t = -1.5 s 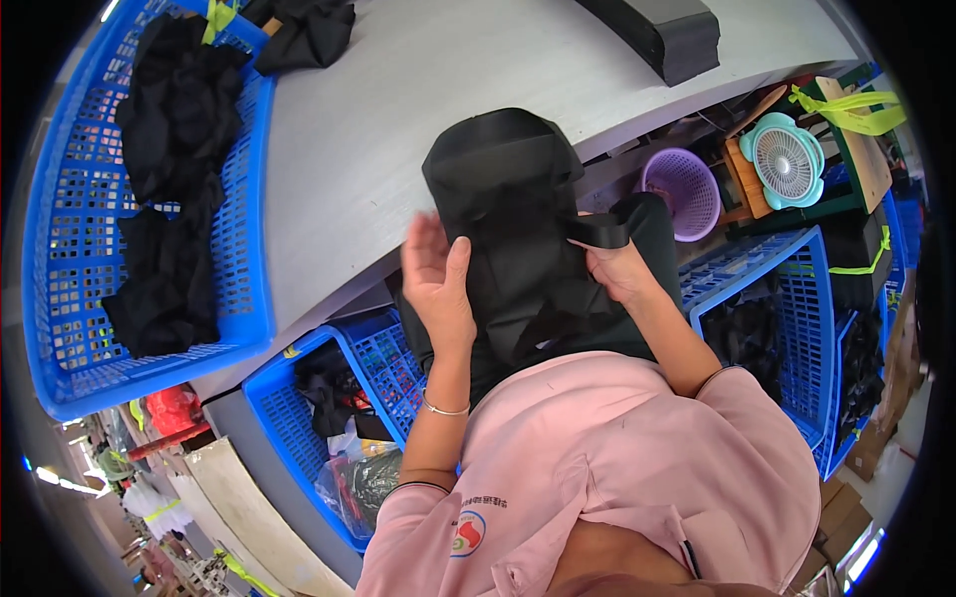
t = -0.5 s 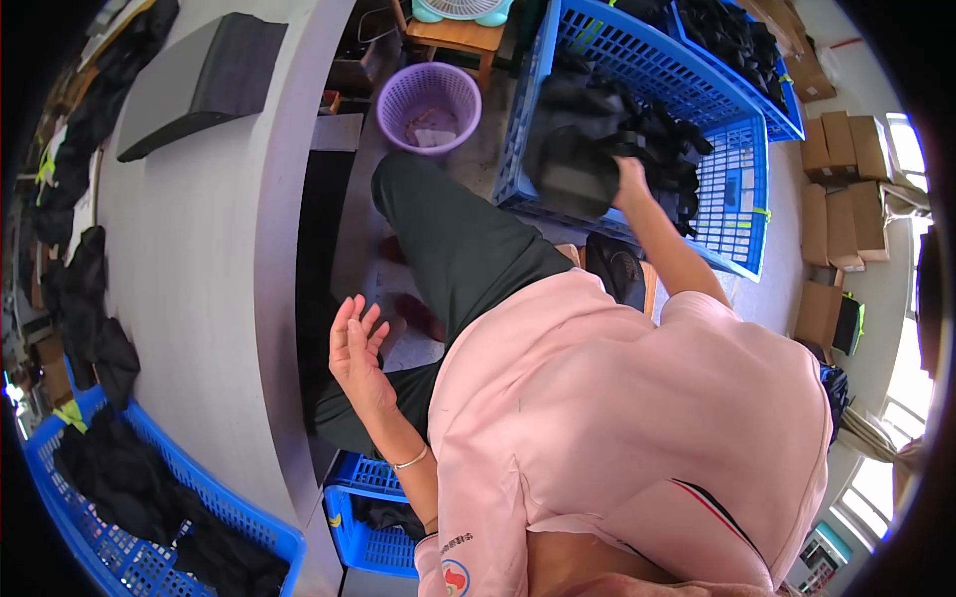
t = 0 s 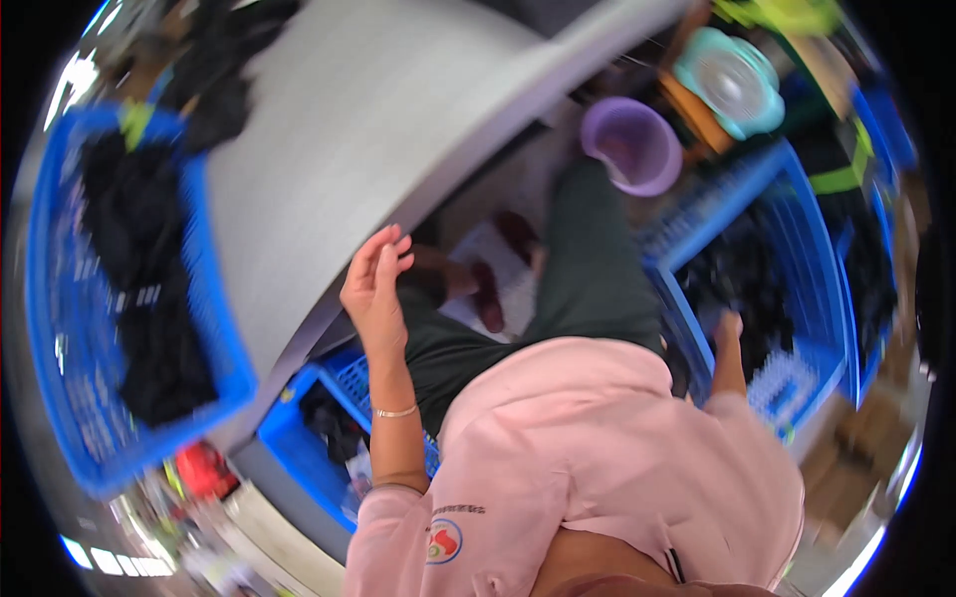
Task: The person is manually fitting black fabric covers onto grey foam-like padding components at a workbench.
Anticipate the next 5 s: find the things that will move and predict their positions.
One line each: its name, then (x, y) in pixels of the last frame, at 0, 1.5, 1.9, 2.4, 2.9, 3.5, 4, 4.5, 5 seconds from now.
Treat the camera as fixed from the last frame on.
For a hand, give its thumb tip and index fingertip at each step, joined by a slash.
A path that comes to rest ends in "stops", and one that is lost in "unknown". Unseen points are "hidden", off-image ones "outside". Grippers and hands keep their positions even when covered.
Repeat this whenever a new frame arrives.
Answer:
black fabric cover: (218, 110) (218, 110) (345, 159) (411, 176) (426, 201) (356, 269) (401, 233) (401, 301) (470, 344)
left hand: (387, 246)/(388, 228) (402, 276)/(348, 256) (362, 202)/(352, 185) (491, 282)/(489, 269) (417, 256)/(425, 251) (275, 207)/(283, 204) (421, 247)/(412, 245) (320, 243)/(342, 239) (459, 312)/(479, 287)
right hand: (719, 321)/(719, 323) (381, 217)/(383, 150) (409, 256)/(384, 242) (405, 183)/(389, 159) (377, 190)/(372, 178) (493, 322)/(487, 313) (445, 195)/(441, 188) (448, 260)/(448, 258) (411, 253)/(437, 268)

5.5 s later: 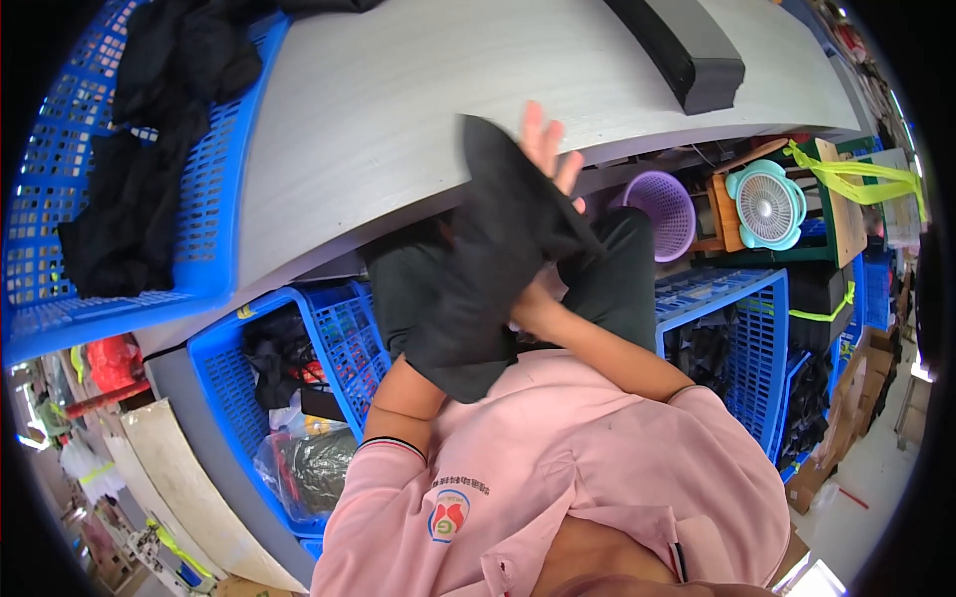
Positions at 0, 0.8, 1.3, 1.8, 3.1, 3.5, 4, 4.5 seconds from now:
black fabric cover: (493, 254) (473, 247) (460, 228) (444, 163) (458, 105) (465, 109) (481, 103) (464, 72)
left hand: (534, 144)/(557, 117) (475, 179)/(464, 157) (470, 210)/(468, 185) (416, 174)/(426, 154) (501, 212)/(499, 186) (496, 203)/(475, 188) (442, 128)/(431, 124) (464, 130)/(443, 109)
right hand: (484, 278)/(474, 283) (584, 172)/(567, 184) (538, 192)/(547, 137) (569, 106)/(582, 109) (521, 144)/(518, 132) (541, 135)/(531, 130) (542, 131)/(547, 126) (523, 137)/(534, 110)

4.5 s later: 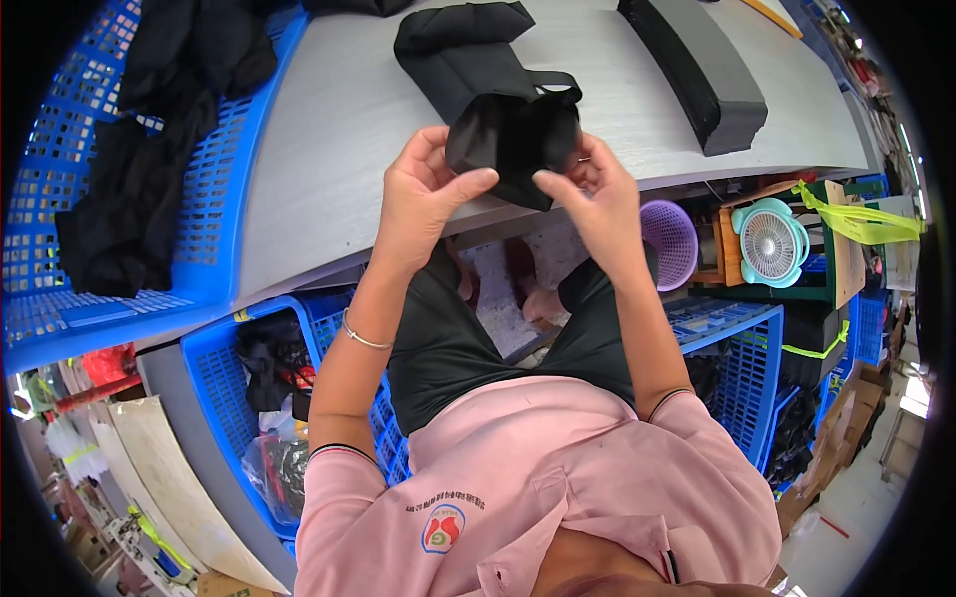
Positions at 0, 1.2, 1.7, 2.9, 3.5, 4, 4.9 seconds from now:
black fabric cover: (490, 97) (497, 99) (497, 99) (557, 114) (593, 131) (586, 140) (536, 132)
grey foam padding sheet: (710, 48) (687, 149) (635, 288) hidden hidden hidden hidden
left hand: (488, 163)/(467, 137) (572, 235)/(592, 226) (616, 285)/(650, 254) (566, 259)/(617, 224) (566, 247)/(569, 182) (560, 248)/(578, 196) (487, 248)/(491, 217)
right hand: (544, 172)/(558, 145) (648, 217)/(659, 205) (628, 362)/(626, 363) (577, 184)/(571, 163) (623, 170)/(600, 152) (618, 176)/(586, 156) (536, 213)/(528, 186)

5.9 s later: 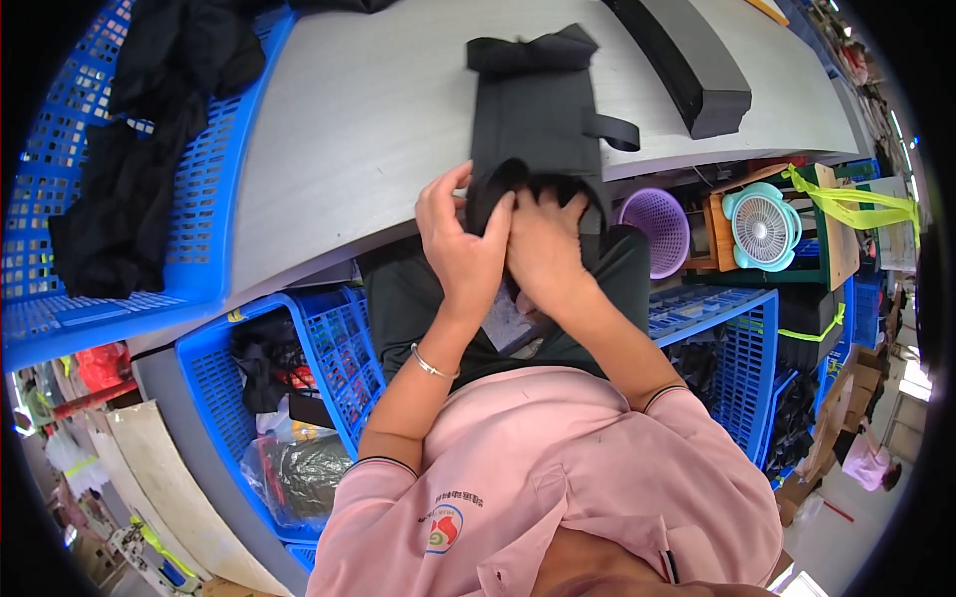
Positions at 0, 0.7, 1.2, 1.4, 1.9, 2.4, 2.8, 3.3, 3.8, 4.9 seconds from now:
black fabric cover: (535, 131) (527, 136) (470, 193) (499, 199) (530, 269) (549, 277) (703, 352) hidden hidden hidden
black fabric cover: (347, 4) (347, 4) (347, 4) (347, 4) (347, 4) (347, 4) (347, 4) (347, 4) (347, 4) (485, 119)
left hand: (499, 199)/(470, 170) (479, 251)/(492, 239) (441, 224)/(447, 199) (463, 224)/(469, 202) (494, 279)/(495, 250) (502, 261)/(518, 242) (534, 266)/(538, 246) (508, 189)/(511, 170) (415, 18)/outside (466, 150)/(461, 129)
right hand: (500, 218)/(508, 194) (517, 233)/(515, 198) (489, 323)/(473, 286) (558, 302)/(557, 279) (574, 264)/(565, 244) (597, 273)/(599, 239) (727, 358)/(730, 350) (660, 209)/(675, 188) (571, 124)/(580, 100) (508, 211)/(511, 187)

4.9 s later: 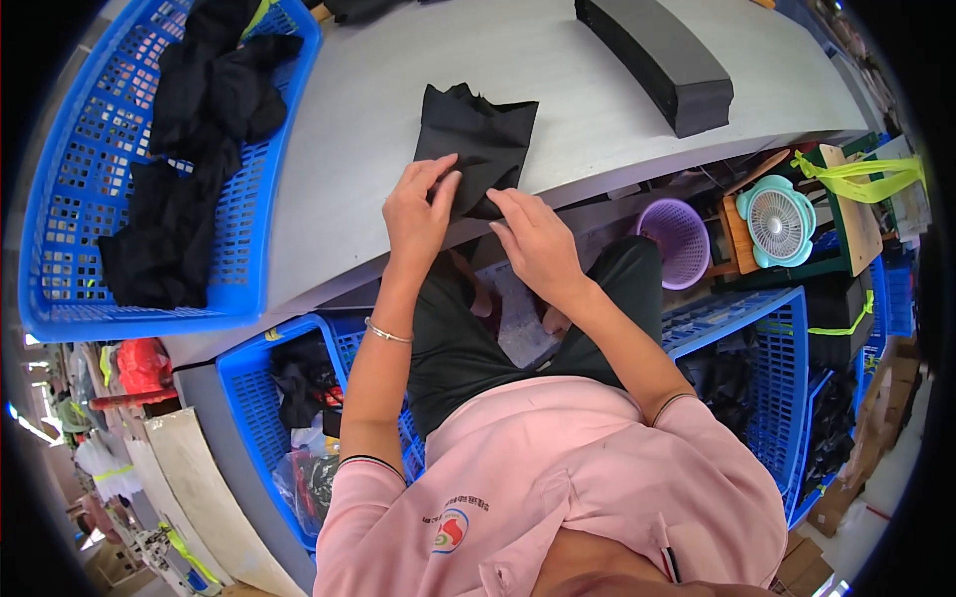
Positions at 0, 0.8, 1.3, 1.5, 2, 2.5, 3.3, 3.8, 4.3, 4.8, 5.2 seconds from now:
black fabric cover: (475, 146) (476, 169) (476, 163) (472, 170) (512, 199) (551, 227) (523, 188) (456, 218) (496, 269) (558, 322) (539, 277)
left hand: (458, 175)/(452, 158) (517, 204)/(521, 192) (507, 188)/(500, 180) (542, 225)/(543, 210) (592, 306)/(590, 292) (512, 195)/(517, 200) (453, 170)/(465, 160) (381, 165)/(390, 171) (450, 205)/(453, 208) (537, 310)/(565, 293) (537, 310)/(560, 286)
right hand: (500, 226)/(499, 204) (517, 263)/(512, 247) (519, 235)/(507, 214) (518, 233)/(519, 227) (528, 240)/(533, 235) (549, 252)/(561, 250) (501, 225)/(489, 201) (565, 262)/(554, 233) (527, 248)/(503, 228) (493, 238)/(503, 261) (457, 340)/(464, 333)

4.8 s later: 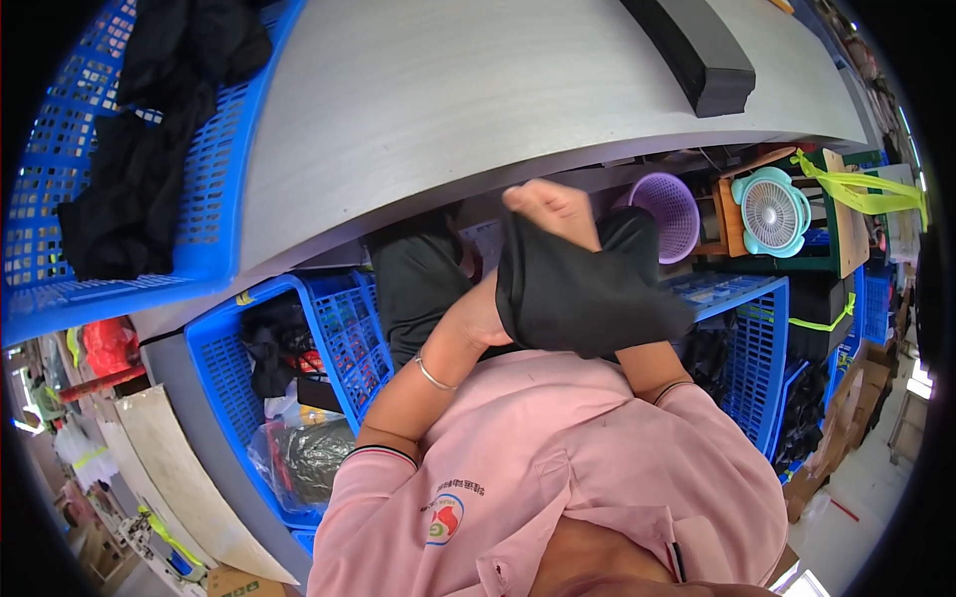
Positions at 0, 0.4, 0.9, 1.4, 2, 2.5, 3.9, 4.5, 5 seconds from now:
black fabric cover: (580, 296) (547, 242) (475, 234) (470, 247) (456, 211) (443, 194) (481, 80) (463, 72) (473, 62)
left hand: (552, 280)/(578, 263) (551, 280)/(571, 254) (507, 270)/(525, 237) (446, 282)/(461, 242) (452, 280)/(441, 236) (382, 238)/(380, 190) (409, 116)/(409, 101) (443, 134)/(422, 103) (449, 67)/(440, 62)
right hand: (504, 198)/(512, 223) (446, 304)/(453, 297) (564, 210)/(572, 189) (601, 200)/(593, 211) (575, 195)/(606, 123) (578, 194)/(584, 194) (562, 113)/(575, 96) (535, 107)/(551, 58) (550, 101)/(550, 86)

